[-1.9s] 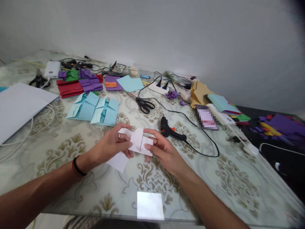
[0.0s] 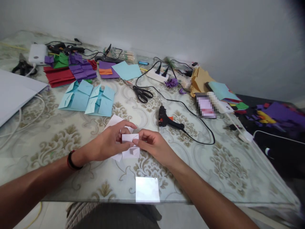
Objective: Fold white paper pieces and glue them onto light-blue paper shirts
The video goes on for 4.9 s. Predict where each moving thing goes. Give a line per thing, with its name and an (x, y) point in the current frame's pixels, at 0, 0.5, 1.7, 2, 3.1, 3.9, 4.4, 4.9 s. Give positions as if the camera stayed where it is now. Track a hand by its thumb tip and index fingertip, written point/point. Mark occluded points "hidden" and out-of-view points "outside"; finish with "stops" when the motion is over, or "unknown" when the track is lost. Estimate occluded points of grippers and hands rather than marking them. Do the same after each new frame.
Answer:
left hand: (134, 144)/(137, 131) (132, 141)/(136, 129) (131, 138)/(133, 127) (130, 138)/(133, 125) (130, 146)/(139, 126) (129, 148)/(141, 126) (129, 149)/(141, 130) (128, 149)/(142, 126)
right hand: (132, 140)/(140, 144) (133, 138)/(137, 142) (135, 136)/(139, 143) (143, 129)/(142, 135) (139, 133)/(137, 136) (143, 128)/(142, 132) stops

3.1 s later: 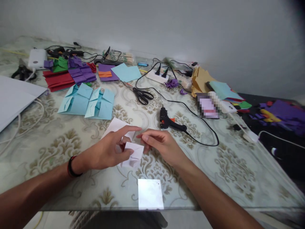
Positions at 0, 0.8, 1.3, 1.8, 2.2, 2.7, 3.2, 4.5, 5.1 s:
folded white paper piece: (133, 154) (134, 156) (134, 155) (135, 155) (135, 159) (135, 158) (133, 160) (129, 138) (129, 139)
left hand: (131, 151)/(140, 130) (131, 152)/(142, 129) (131, 154)/(142, 133) (129, 153)/(143, 130) (130, 157)/(143, 133) (130, 156)/(144, 131) (132, 155)/(143, 126) (130, 144)/(134, 126) (130, 144)/(135, 128)
right hand: (141, 137)/(138, 140) (144, 131)/(144, 135) (144, 134)/(144, 137) (144, 133)/(143, 134) (143, 135)/(144, 138) (147, 136)/(149, 138) (150, 131)/(148, 143) (147, 131)/(148, 138) (142, 137)/(143, 138)

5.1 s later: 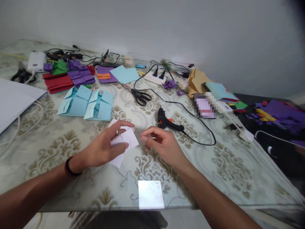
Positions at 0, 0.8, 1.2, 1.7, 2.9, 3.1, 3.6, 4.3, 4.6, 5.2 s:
folded white paper piece: (127, 139) (129, 140) (130, 140) (129, 140) (129, 141) (129, 143) stops
left hand: (129, 145)/(133, 128) (129, 145)/(134, 128) (127, 143)/(134, 130) (127, 144)/(135, 131) (128, 144)/(135, 131) (129, 147)/(136, 133) (130, 148)/(138, 135) (129, 147)/(137, 132) stops
right hand: (140, 137)/(141, 138) (141, 136)/(141, 139) (145, 131)/(146, 138) (150, 129)/(150, 138) (143, 131)/(142, 143) (131, 148)/(139, 154) (131, 150)/(140, 158) (134, 143)/(142, 156) (137, 140)/(142, 154) (139, 137)/(140, 145)

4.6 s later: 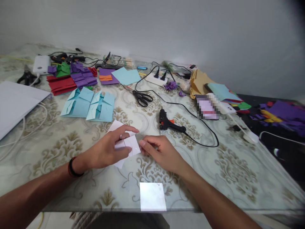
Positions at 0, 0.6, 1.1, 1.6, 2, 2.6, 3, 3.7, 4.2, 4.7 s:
right hand: (139, 141)/(144, 155) (141, 138)/(142, 146) (142, 135)/(140, 147) (144, 133)/(139, 147) (150, 127)/(139, 144) (155, 125)/(149, 150) (132, 149)/(140, 152) (133, 153)/(141, 159) (132, 151)/(139, 158) (135, 146)/(139, 153)

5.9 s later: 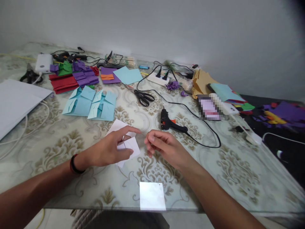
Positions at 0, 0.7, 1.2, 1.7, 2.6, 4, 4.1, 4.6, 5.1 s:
left hand: (133, 153)/(141, 134) (133, 152)/(142, 133) (133, 153)/(143, 136) (134, 153)/(143, 135) (133, 152)/(142, 135) (133, 148)/(142, 131) (134, 148)/(142, 131) (134, 146)/(138, 132) (133, 144)/(135, 138)
right hand: (148, 136)/(146, 144) (138, 146)/(143, 147) (133, 152)/(143, 158) (134, 151)/(142, 159) (133, 154)/(142, 159) (142, 141)/(143, 150) (137, 147)/(142, 154) (139, 143)/(140, 150) (141, 139)/(143, 144)

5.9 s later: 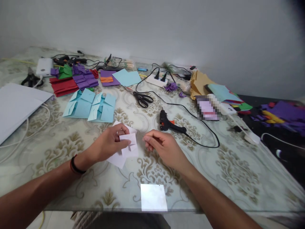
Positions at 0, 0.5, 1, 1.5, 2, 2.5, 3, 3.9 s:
black hot glue gun: (168, 123) (168, 123) (168, 123) (168, 123) (167, 122) (172, 116) (160, 137) (158, 139)
folded white paper piece: (129, 145) (129, 144) (130, 138) (131, 145) stops
left hand: (132, 141)/(127, 137) (130, 140)/(136, 135) (132, 141)/(132, 132) (130, 141)/(133, 141) (135, 137)/(130, 140) (134, 136)/(130, 141) (133, 134)/(130, 138) (134, 135)/(132, 138)
right hand: (144, 136)/(145, 144) (147, 134)/(147, 139) (156, 126)/(157, 126) (159, 122)/(156, 127) (170, 124)/(168, 117) (171, 125)/(170, 121) (150, 139)/(157, 143) (150, 141)/(157, 145)

